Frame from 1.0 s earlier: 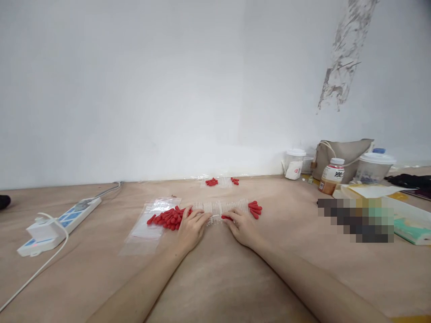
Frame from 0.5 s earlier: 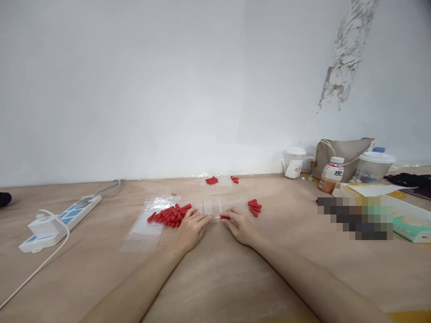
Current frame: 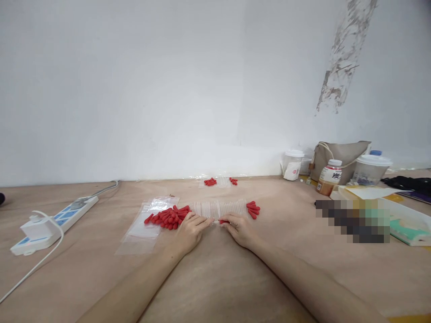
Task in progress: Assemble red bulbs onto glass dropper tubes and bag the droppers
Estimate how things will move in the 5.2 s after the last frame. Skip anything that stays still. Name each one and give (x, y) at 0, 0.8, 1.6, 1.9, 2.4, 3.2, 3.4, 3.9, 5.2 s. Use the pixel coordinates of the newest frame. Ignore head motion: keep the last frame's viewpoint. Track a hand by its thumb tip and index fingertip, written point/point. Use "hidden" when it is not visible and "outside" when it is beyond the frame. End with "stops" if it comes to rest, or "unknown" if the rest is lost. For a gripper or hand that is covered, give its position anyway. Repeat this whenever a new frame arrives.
red rubber bulb: (224, 222) (225, 224) (230, 221) (231, 223) (229, 225) (259, 187) (263, 198) (266, 202) (258, 203)
clear glass dropper tube: (212, 222) (213, 223) (217, 222) (217, 224) (216, 225) (265, 199) (269, 208) (273, 211) (265, 213)
left hand: (203, 224)/(215, 221) (206, 224)/(216, 222) (210, 223)/(212, 222) (211, 224)/(212, 225) (212, 225)/(214, 228) (209, 221)/(213, 219) (209, 222)/(213, 221) (209, 223)/(207, 228) (221, 205)/(214, 203)
right hand: (223, 224)/(217, 224) (223, 226)/(219, 227) (226, 224)/(225, 222) (226, 226)/(226, 226) (225, 228)/(225, 229) (254, 193)/(254, 197) (262, 200)/(261, 203) (261, 201)/(261, 203) (240, 224)/(232, 220)

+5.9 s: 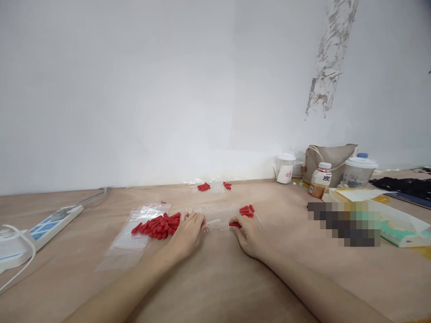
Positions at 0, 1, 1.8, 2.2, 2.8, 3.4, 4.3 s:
red rubber bulb: (235, 224) (221, 237) (222, 244) (219, 245) (227, 236) (257, 195) (254, 209)
clear glass dropper tube: (211, 222) (206, 237) (208, 244) (206, 245) (211, 240) (263, 204) (260, 219)
left hand: (205, 224)/(205, 228) (197, 240)/(208, 236) (200, 245)/(210, 246) (204, 245)/(211, 247) (202, 243)/(206, 245) (203, 245)/(208, 244) (203, 246)/(205, 250)
right hand: (235, 228)/(231, 227) (219, 241)/(216, 240) (220, 247)/(221, 247) (216, 248)/(216, 248) (223, 240)/(225, 236) (252, 198)/(254, 198) (255, 206)/(256, 211)

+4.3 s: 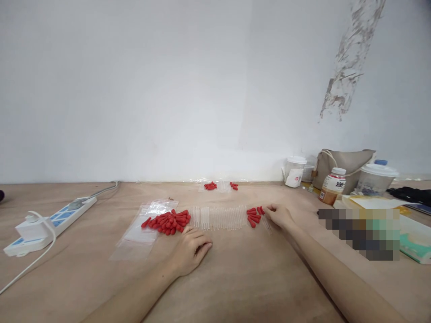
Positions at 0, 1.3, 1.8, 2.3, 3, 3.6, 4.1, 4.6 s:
red rubber bulb: hidden (230, 242) (233, 234) (232, 235) (234, 238) (232, 242) (234, 240) (237, 243)
clear glass dropper tube: hidden hidden (218, 232) (216, 234) (219, 237) (217, 241) stops
left hand: (210, 244)/(212, 248) (210, 214)/(207, 210) (204, 231)/(212, 232) (204, 236)/(215, 234) (205, 242)/(223, 237) (209, 243)/(225, 241) (213, 242)/(217, 241) (212, 244)/(216, 246)
right hand: (263, 208)/(263, 213) (233, 243)/(235, 241) (232, 238)/(230, 238) (230, 238)/(225, 236) (231, 241)/(227, 241) (229, 245)/(227, 247) (230, 245)/(225, 241) (231, 249)/(232, 245)

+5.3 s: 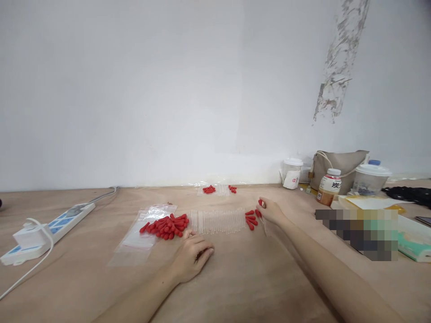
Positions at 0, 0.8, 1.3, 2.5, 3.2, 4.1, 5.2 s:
red rubber bulb: hidden (249, 219) (248, 218) (228, 234) (229, 239) (227, 247) (253, 201)
clear glass dropper tube: hidden hidden hidden (213, 237) (214, 240) (213, 247) (236, 213)
left hand: (211, 248)/(215, 251) (205, 241)/(201, 249) (202, 216)/(196, 218) (209, 240)/(210, 243) (209, 242)/(217, 239) (206, 248)/(217, 247) (211, 242)/(212, 230)
right hand: (258, 205)/(258, 200) (248, 223)/(254, 226) (249, 221)/(252, 226) (230, 236)/(225, 235) (226, 243)/(222, 243) (225, 251)/(223, 251) (247, 202)/(246, 195)

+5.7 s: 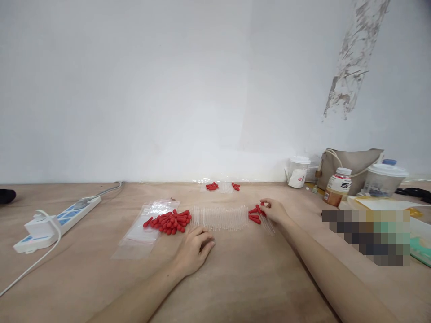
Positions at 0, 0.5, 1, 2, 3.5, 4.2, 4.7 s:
red rubber bulb: hidden hidden (252, 214) (235, 242) (229, 236) (228, 243) (228, 243)
left hand: (213, 241)/(215, 243) (214, 242)/(216, 244) (213, 242)/(215, 244) (207, 214)/(199, 211) (211, 239)/(217, 238) (212, 243)/(218, 246) (215, 244)/(218, 249)
right hand: (262, 207)/(260, 203) (258, 206)/(256, 206) (253, 210)/(251, 213) (235, 243)/(234, 245) (227, 239)/(223, 238) (226, 246)/(224, 248) (225, 246)/(223, 247)

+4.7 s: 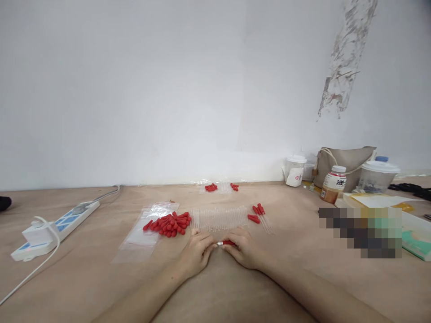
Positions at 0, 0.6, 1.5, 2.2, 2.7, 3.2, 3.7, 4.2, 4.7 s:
red rubber bulb: (228, 242) (245, 202) (257, 209) hidden hidden hidden hidden hidden hidden
clear glass dropper tube: (215, 243) (246, 218) (263, 220) hidden hidden hidden hidden hidden hidden
red rubber bulb: hidden hidden hidden (231, 235) (230, 241) (230, 240) (229, 238) (229, 239) (230, 245)
clear glass dropper tube: hidden hidden hidden hidden hidden (208, 228) (214, 238) (215, 240) (216, 244)
left hand: (215, 244)/(218, 249) (215, 241)/(218, 227) (211, 240)/(210, 242) (197, 213)/(191, 214) (196, 210)/(190, 210) (205, 227)/(205, 229) (209, 239)/(217, 238) (210, 242)/(220, 240) (209, 245)/(221, 243)
right hand: (225, 246)/(223, 246) (243, 203)/(240, 200) (252, 210)/(253, 213) (233, 234)/(234, 236) (229, 242)/(228, 244) (231, 241)/(227, 244) (231, 242)/(227, 241) (228, 242)/(222, 243) (228, 247)/(224, 249)

